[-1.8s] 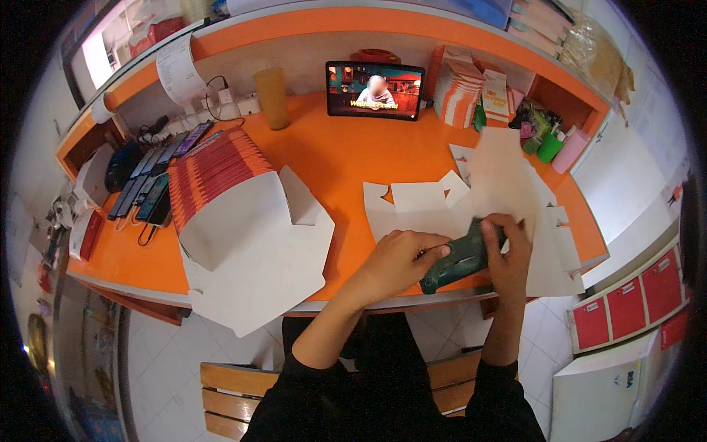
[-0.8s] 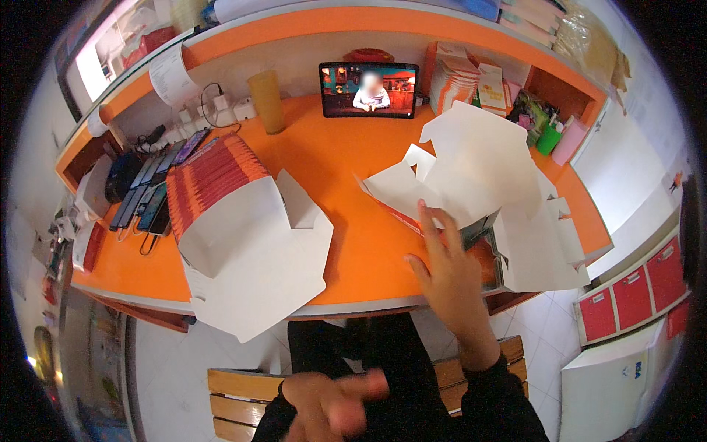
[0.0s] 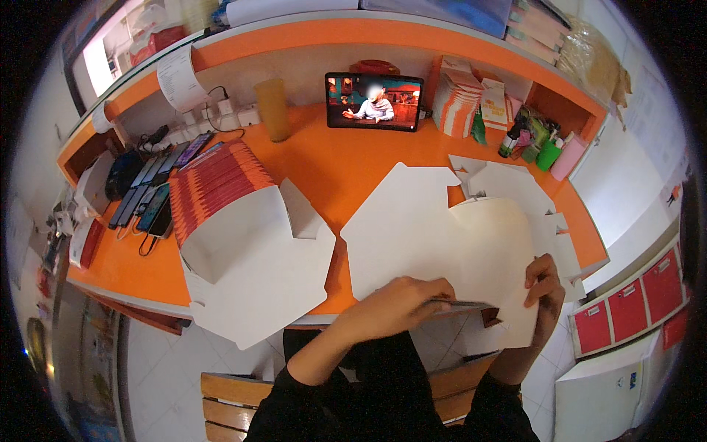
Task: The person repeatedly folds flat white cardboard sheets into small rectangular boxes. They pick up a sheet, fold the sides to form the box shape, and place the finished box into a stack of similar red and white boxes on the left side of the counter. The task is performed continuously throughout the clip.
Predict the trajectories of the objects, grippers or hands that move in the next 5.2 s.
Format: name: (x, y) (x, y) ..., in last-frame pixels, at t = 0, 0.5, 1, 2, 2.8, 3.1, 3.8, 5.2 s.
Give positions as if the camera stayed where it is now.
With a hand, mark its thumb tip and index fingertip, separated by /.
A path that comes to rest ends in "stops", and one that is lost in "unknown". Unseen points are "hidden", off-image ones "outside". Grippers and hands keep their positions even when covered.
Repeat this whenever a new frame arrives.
red, green and white cardboard box: (447, 245) (425, 238) (424, 238) (417, 233) (418, 234) (417, 228) (435, 249) (445, 244)
left hand: (445, 308)/(446, 298) (442, 285)/(450, 279) (445, 283)/(451, 279) (447, 285)/(453, 280) (436, 251)/(438, 252) (425, 245)/(436, 236) (473, 292)/(474, 293) outside
right hand: (526, 323)/(526, 298) (466, 285)/(469, 274) (474, 281)/(478, 270) (463, 294)/(466, 283) (436, 313)/(452, 303) (426, 305)/(439, 304) (476, 301)/(499, 281) (477, 276)/(521, 230)

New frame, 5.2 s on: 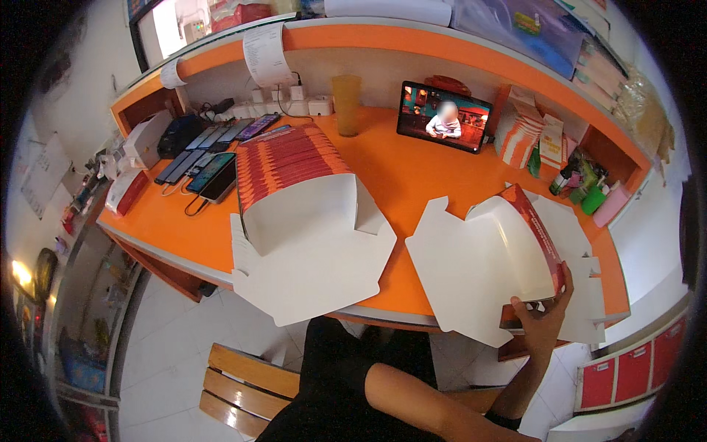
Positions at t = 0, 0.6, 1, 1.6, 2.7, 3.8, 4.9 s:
red, green and white cardboard box: (492, 265) (408, 296) (325, 252) (345, 254) (330, 247) (327, 251) (325, 249)
stack of nested red and white boxes: (296, 182) (296, 182) (296, 182) (296, 182) (296, 182) (307, 168) (302, 178)
left hand: outside outside (274, 274)/(221, 209) (294, 273)/(264, 197) (316, 159)/(320, 155) (322, 181)/(322, 159) (291, 273)/(243, 207)
right hand: (515, 300)/(562, 265) (465, 286)/(477, 217) (369, 242)/(359, 180) (405, 218)/(392, 178) (368, 221)/(373, 184) (368, 240)/(376, 224) (366, 233)/(368, 192)

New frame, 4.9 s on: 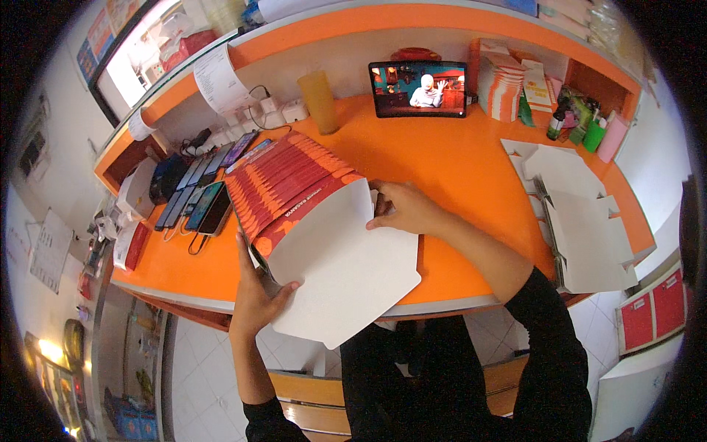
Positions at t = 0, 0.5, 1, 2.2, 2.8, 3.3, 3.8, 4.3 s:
red, green and white cardboard box: (574, 212) (574, 212) (574, 212) (560, 193) (550, 154) (561, 148) (559, 200) (567, 197)
left hand: (302, 287)/(240, 234) (263, 255)/(254, 226) (258, 252)/(253, 229) (526, 269)/(519, 238) (575, 211)/(581, 194) (620, 275)/(632, 224) (548, 275)/(556, 264) (543, 243)/(542, 236)
right hand: (368, 229)/(361, 186) (359, 186)/(344, 169) (526, 220)/(540, 180) (559, 289)/(564, 273) (572, 291)/(591, 228) (635, 276)/(640, 215) (616, 215)/(615, 194) (605, 227)/(603, 221)

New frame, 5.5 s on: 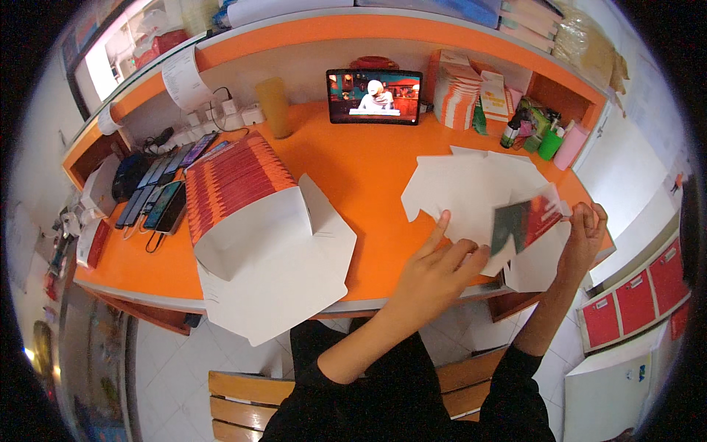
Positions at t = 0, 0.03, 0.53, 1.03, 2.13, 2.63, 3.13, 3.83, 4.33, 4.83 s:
red, green and white cardboard box: (492, 210) (484, 205) (501, 224) (490, 223) (482, 237) (480, 248) (476, 233) (279, 262) (288, 272) (291, 274)
left hand: (466, 267)/(477, 253) (470, 268)/(481, 254) (510, 270)/(506, 261) (499, 268)/(506, 262) (535, 258)/(527, 258) (522, 244)/(521, 259) (536, 327)/(552, 283) (221, 267)/(182, 228) (237, 276)/(224, 219) (235, 276)/(226, 225)
right hand: (578, 208)/(590, 198) (574, 212)/(588, 201) (571, 269)/(571, 264) (512, 266)/(517, 249) (518, 289)/(547, 265) (511, 310)/(533, 290) (527, 290)/(589, 236) (331, 253)/(314, 179) (329, 238)/(326, 185) (323, 238)/(316, 193)

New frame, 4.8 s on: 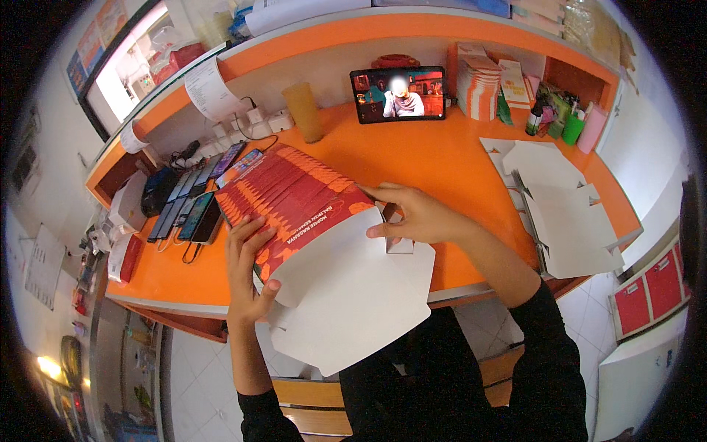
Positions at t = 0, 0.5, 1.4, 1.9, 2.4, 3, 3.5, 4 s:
stack of nested red and white boxes: (287, 193) (286, 197) (285, 205) (284, 207) (283, 207) (281, 203) (287, 202) (288, 202)
left hand: (285, 280)/(270, 231) (284, 277)/(268, 231) (293, 301)/(261, 238) (289, 304)/(261, 239) (280, 283)/(254, 236) (267, 277)/(254, 237) stops
right hand: (369, 237)/(357, 193) (361, 215)/(363, 206) (371, 254)/(366, 216) (364, 242)/(369, 217) (357, 205)/(340, 175) (354, 201)/(353, 190) (358, 198)/(364, 196) (359, 197)/(360, 189)

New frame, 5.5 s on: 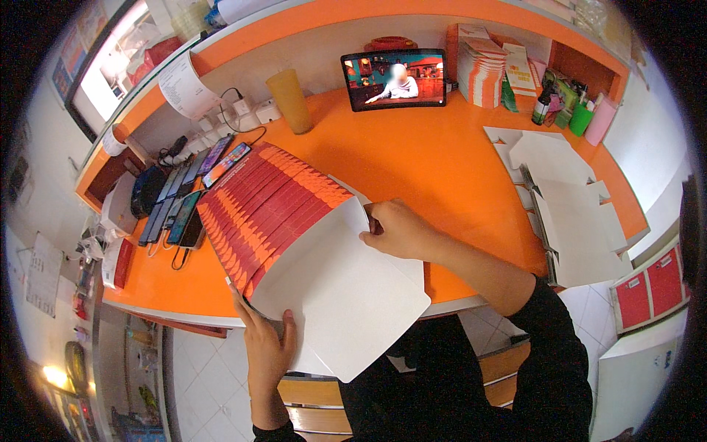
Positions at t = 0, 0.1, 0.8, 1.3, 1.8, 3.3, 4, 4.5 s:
red, green and white cardboard box: (329, 285) (329, 285) (325, 280) (296, 290) (293, 302) stops
red, green and white cardboard box: (563, 204) (563, 204) (563, 204) (569, 206) (587, 232) (571, 178) (566, 180) (520, 216)
stack of nested red and white boxes: (273, 212) (273, 212) (271, 213) (257, 213) (256, 225) stops
left hand: (286, 314)/(235, 286) (285, 315)/(236, 286) (279, 308)/(229, 277) (252, 305)/(218, 276) (453, 315)/(436, 265) (557, 195)/(562, 173) (562, 249)/(567, 225) (504, 240)/(494, 240)
right hand: (363, 238)/(372, 230) (364, 238)/(373, 231) (601, 225)/(619, 222) (615, 264)/(631, 263) (641, 227)/(641, 223) (556, 287)/(582, 232) (607, 235)/(605, 193) (542, 223)/(543, 215)

